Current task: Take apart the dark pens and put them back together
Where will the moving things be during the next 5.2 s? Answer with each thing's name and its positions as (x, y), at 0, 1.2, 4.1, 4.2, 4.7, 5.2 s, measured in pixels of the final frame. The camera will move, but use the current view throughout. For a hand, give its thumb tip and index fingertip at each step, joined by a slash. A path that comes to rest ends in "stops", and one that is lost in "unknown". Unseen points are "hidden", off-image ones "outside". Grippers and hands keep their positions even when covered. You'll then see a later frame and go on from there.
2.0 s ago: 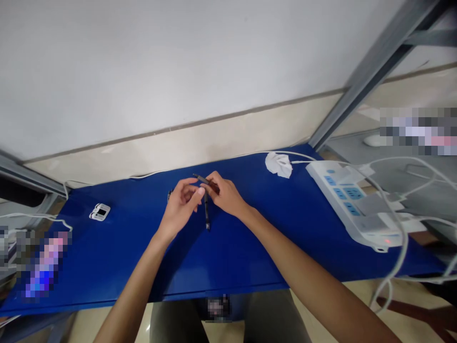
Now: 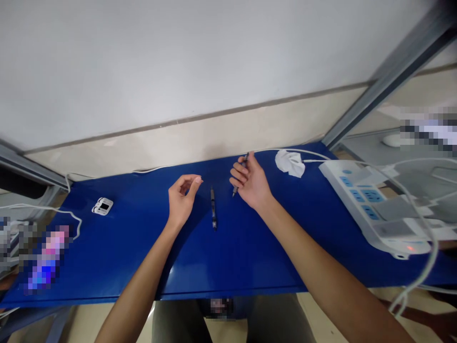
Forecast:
dark pen with reddish barrel: (240, 175) (241, 164) (213, 212) stops
dark pen with red refill: (175, 207) (175, 207) (142, 212) (144, 213) (162, 225) (180, 213)
left hand: (200, 179)/(201, 177) (213, 194)/(212, 195) (143, 206)/(146, 195) (145, 206)/(150, 195) (168, 214)/(181, 204) (181, 204)/(191, 208)

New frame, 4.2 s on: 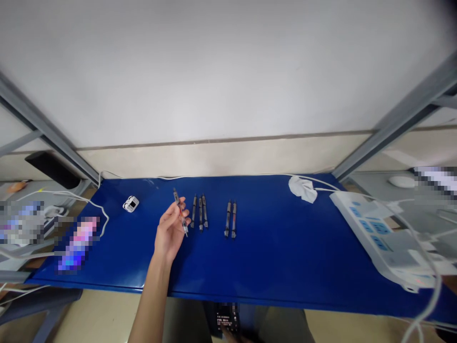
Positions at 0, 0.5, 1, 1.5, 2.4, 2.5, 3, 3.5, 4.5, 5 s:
dark pen with red refill: (181, 212) (197, 225) (213, 217) (231, 196) stops
left hand: (180, 208)/(182, 199) (200, 217)/(209, 211) (212, 210)/(218, 216) (229, 188)/(235, 187) (226, 190)/(225, 183) (226, 190)/(223, 186) (226, 190)/(224, 188) (227, 190)/(223, 196) (224, 188)/(222, 186) (211, 183)/(210, 181)

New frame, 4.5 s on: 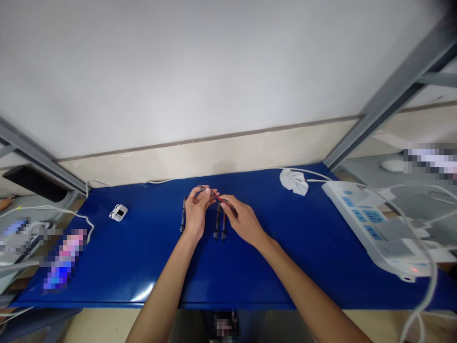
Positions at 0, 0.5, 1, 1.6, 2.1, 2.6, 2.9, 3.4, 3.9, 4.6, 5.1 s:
left hand: (209, 189)/(208, 187) (195, 184)/(196, 183) (198, 185)/(198, 182) (208, 188)/(209, 185) (222, 195)/(220, 193) (224, 197)/(222, 194) (223, 197)/(222, 195) (223, 196)/(222, 194) stops

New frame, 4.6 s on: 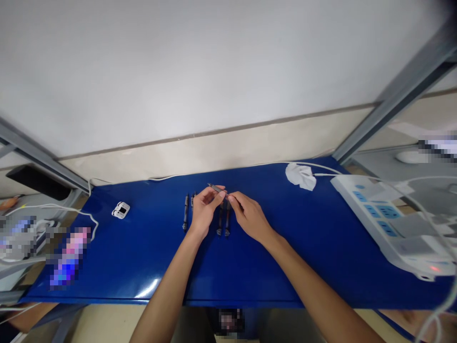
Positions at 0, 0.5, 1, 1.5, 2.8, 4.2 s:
dark pen with red refill: (225, 193) (225, 193) (225, 194) (225, 193) (261, 201) (238, 185)
left hand: (225, 192)/(224, 187) (224, 192)/(224, 187) (224, 192)/(224, 187) (223, 191)/(222, 185) (206, 183)/(207, 182) (191, 196)/(189, 192)
right hand: (230, 199)/(228, 199) (229, 200)/(227, 199) (229, 200)/(228, 199) (232, 194)/(231, 199) (273, 175)/(268, 183) (255, 180)/(251, 185)

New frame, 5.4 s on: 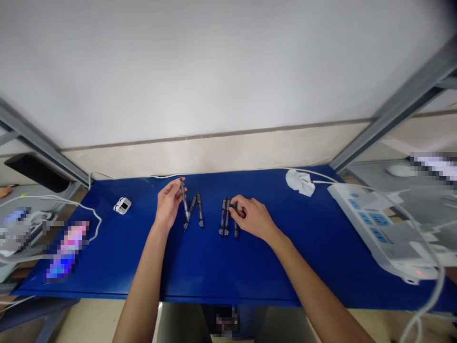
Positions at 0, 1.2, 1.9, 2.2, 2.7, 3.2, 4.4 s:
dark pen with grey grip: (184, 198) (214, 195) (219, 198) (219, 199) (220, 197) (220, 198) (217, 193)
left hand: (181, 182)/(183, 179) (206, 191)/(207, 185) (215, 197)/(214, 191) (214, 195)/(214, 195) (216, 198)/(213, 191) (216, 197)/(216, 196) (198, 184)/(199, 186)
right hand: (232, 208)/(232, 206) (221, 199)/(219, 206) (224, 204)/(221, 203) (225, 203)/(220, 203) (225, 202)/(221, 200) (223, 204)/(224, 202) (227, 202)/(217, 193)

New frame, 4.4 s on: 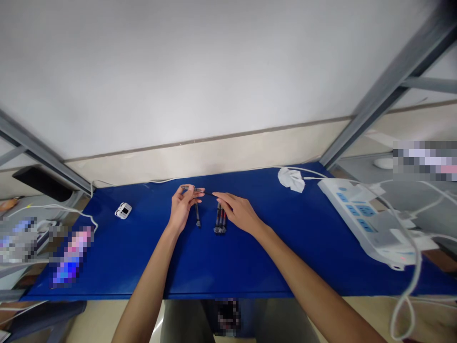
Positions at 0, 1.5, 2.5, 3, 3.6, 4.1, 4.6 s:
dark pen with grey grip: (211, 193) (214, 199) (214, 199) (215, 200) (214, 199) (215, 197) (221, 199)
left hand: (193, 186)/(195, 188) (212, 200)/(210, 195) (213, 202)/(212, 196) (213, 201)/(211, 196) (213, 202)/(211, 196) (211, 201)/(208, 196) (218, 205)/(214, 203)
right hand: (221, 201)/(212, 193) (218, 204)/(215, 202) (218, 204)/(217, 203) (218, 203)/(218, 204) (219, 203)/(218, 206) (222, 198)/(220, 195) (225, 192)/(229, 194)

